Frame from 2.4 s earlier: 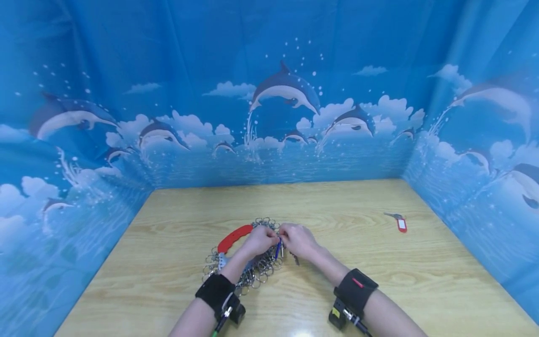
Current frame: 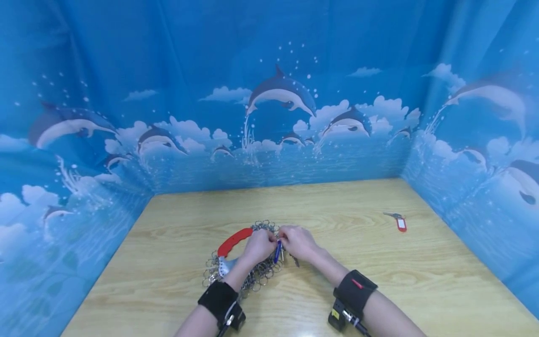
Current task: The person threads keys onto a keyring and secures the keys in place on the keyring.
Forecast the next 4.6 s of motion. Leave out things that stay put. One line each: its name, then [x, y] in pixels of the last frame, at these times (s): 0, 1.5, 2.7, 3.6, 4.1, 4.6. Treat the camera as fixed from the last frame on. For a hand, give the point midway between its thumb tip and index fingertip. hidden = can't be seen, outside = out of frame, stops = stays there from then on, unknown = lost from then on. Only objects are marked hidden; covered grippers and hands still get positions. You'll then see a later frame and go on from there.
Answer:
key with blue tag: [279, 251] [279, 248] [291, 262] [290, 267] stops
left hand: [273, 246] [275, 246] [268, 273] [270, 263] stops
right hand: [279, 238] [278, 236] [283, 250] [314, 237] [349, 217] [379, 211]

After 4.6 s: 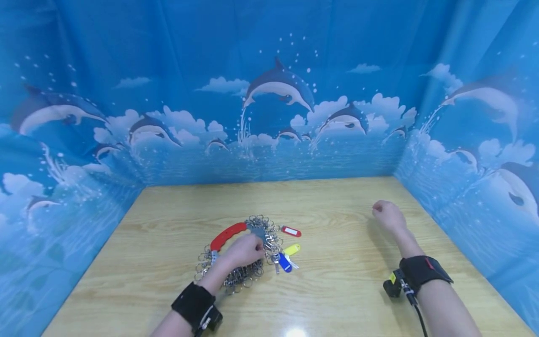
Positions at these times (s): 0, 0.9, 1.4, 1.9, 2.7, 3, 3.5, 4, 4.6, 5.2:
key with red tag: [391, 218] [389, 217] [387, 222] [389, 220] [388, 196] [388, 199] [380, 198] [373, 199] [360, 202] [357, 205]
right hand: [373, 208] [391, 212] [393, 222] [399, 216] [391, 190] [388, 191] [381, 189] [373, 192] [360, 195] [358, 197]

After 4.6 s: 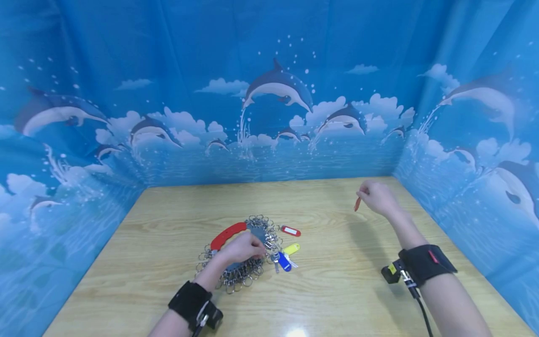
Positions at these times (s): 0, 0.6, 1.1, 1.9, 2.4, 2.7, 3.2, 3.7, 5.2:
key with red tag: [358, 201] [356, 204] [348, 209] [336, 214] [327, 218] [320, 221] [312, 225] [299, 227] hidden
right hand: [359, 194] [356, 196] [348, 201] [336, 206] [327, 211] [320, 214] [311, 217] [298, 221] [268, 245]

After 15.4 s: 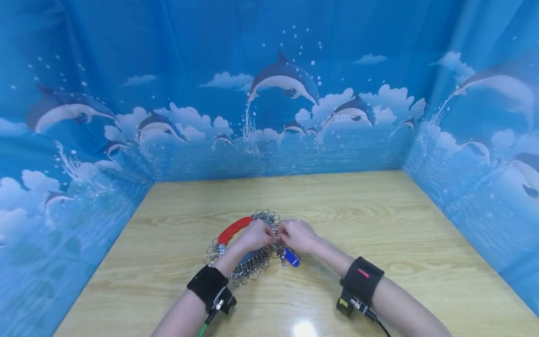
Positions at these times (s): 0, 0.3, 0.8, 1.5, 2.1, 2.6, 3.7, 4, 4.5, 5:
left hand: [273, 243] [273, 243] [273, 242] [272, 243] [272, 241] [271, 241] [272, 241] [272, 241] [267, 239] [262, 252]
right hand: [279, 236] [279, 236] [279, 236] [277, 236] [278, 235] [276, 236] [276, 235] [276, 235] [274, 230] [270, 248]

